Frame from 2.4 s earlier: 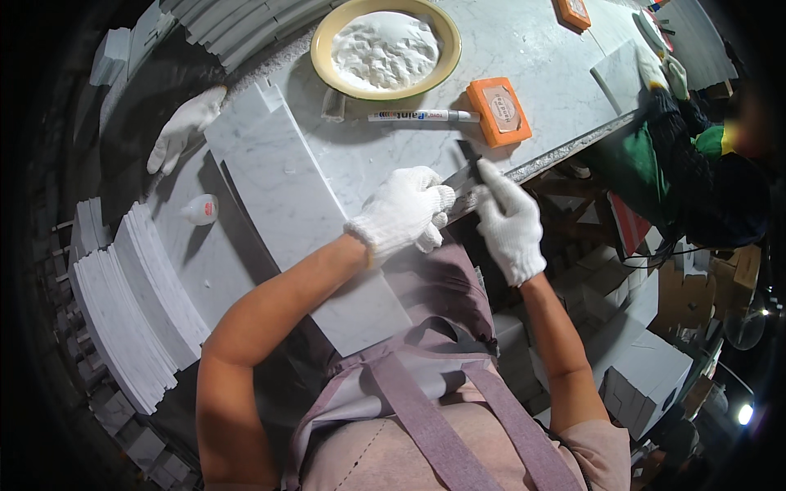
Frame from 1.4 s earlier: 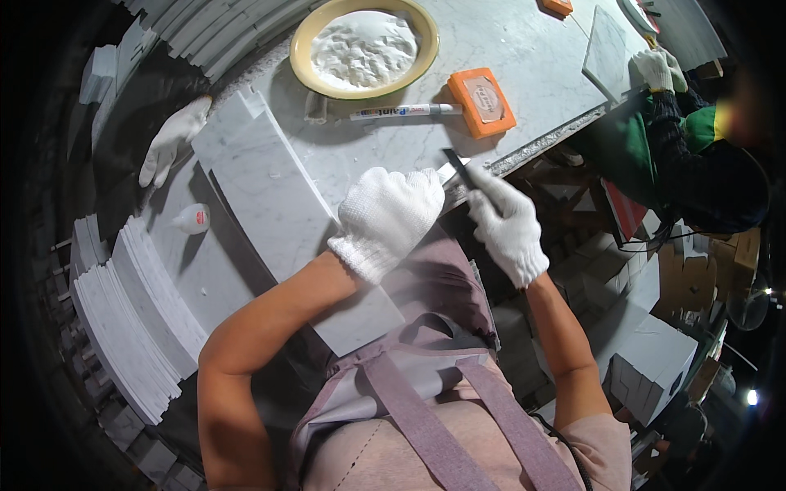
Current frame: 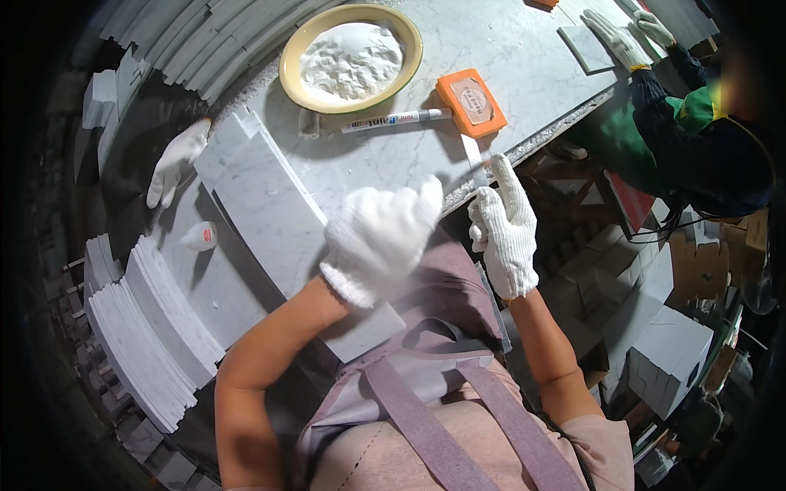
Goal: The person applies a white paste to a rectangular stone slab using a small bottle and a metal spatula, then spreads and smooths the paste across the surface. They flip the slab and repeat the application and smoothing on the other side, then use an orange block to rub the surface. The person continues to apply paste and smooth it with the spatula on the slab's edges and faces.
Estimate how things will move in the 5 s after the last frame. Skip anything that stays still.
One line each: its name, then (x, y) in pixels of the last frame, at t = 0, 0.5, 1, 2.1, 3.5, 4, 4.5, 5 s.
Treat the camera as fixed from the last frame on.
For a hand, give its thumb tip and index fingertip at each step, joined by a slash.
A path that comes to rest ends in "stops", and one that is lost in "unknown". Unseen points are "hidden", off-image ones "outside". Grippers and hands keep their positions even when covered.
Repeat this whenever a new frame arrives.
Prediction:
long dark metal blade: (474, 160) (467, 150) (460, 138) (440, 158) (268, 173) (273, 184) (268, 192) (366, 157)
shiny metal spatula blade: (459, 180) (384, 129) (316, 90) (298, 92) stops
left hand: (414, 201)/(418, 188) (386, 196)/(394, 167) (287, 87)/(279, 90) (290, 211)/(275, 168) (393, 291)/(391, 265) (394, 292)/(387, 278) (397, 290)/(391, 267) (389, 307)/(384, 280)
right hand: (483, 187)/(497, 162) (489, 197)/(473, 156) (489, 189)/(461, 158) (432, 185)/(424, 182) (310, 165)/(285, 158) (321, 181)/(293, 172) (308, 166)/(277, 164) (399, 165)/(384, 151)

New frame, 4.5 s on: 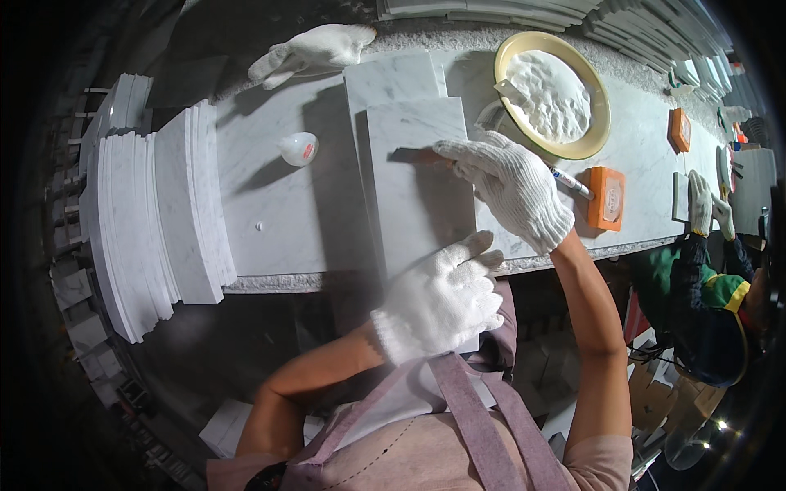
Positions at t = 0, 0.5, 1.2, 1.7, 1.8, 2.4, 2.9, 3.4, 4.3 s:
long dark metal blade: (418, 155) (521, 190) (529, 208) (514, 228) (547, 212) (496, 219) (578, 186) (580, 135) (493, 148)
left hand: (494, 317)/(498, 295) (485, 330)/(497, 307) (497, 271)/(485, 244) (487, 270)/(472, 279) (478, 271)/(467, 273) (508, 244)/(488, 254) (467, 253)/(464, 249) (479, 261)/(476, 253) (478, 260)/(476, 250)
right hand: (475, 161)/(446, 137) (547, 215)/(537, 192) (531, 261)/(542, 216) (531, 274)/(551, 224) (551, 255)/(564, 216) (510, 276)/(527, 226) (591, 227)/(606, 197) (595, 150)/(591, 135) (515, 182)/(518, 162)

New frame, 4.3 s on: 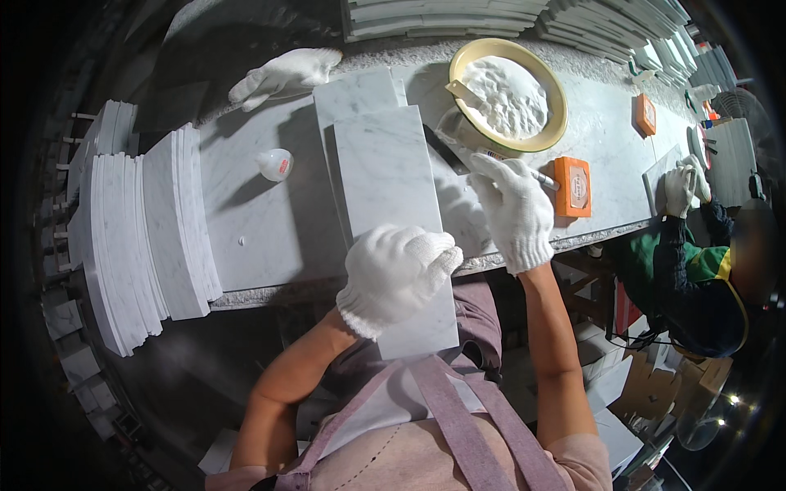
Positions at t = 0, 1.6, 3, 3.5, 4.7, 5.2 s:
long dark metal blade: (452, 149) hidden (548, 134) stops
small gray sandpaper piece: (451, 125) hidden (449, 122) (479, 146) (421, 187) (402, 178)
left hand: (447, 254)/(444, 244) (434, 246)/(430, 239) (451, 259)/(447, 245) (447, 261)/(446, 245) (441, 348)/(477, 316) (417, 303)/(455, 283)
right hand: (479, 180)/(479, 161) (534, 227)/(534, 212) (449, 148)/(454, 132) (495, 175)/(494, 160) (448, 215)/(437, 194) (433, 206)/(405, 167)

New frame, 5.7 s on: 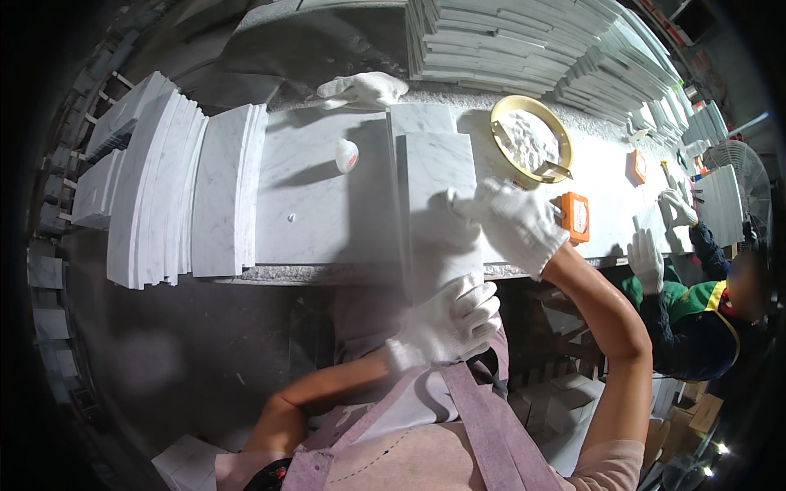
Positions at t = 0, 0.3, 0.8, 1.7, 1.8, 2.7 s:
small gray sandpaper piece: (456, 201) (458, 94) (422, 92) stops
left hand: (468, 314)/(478, 302) (454, 306)/(479, 311) (464, 271)/(475, 248) (465, 359)/(480, 340) (462, 348)/(461, 328) (452, 336)/(457, 315)
right hand: (480, 201)/(466, 195) (472, 120)/(468, 87) (544, 152)/(542, 125) (479, 279)/(484, 242) (456, 271)/(459, 228) (489, 314)/(475, 292)

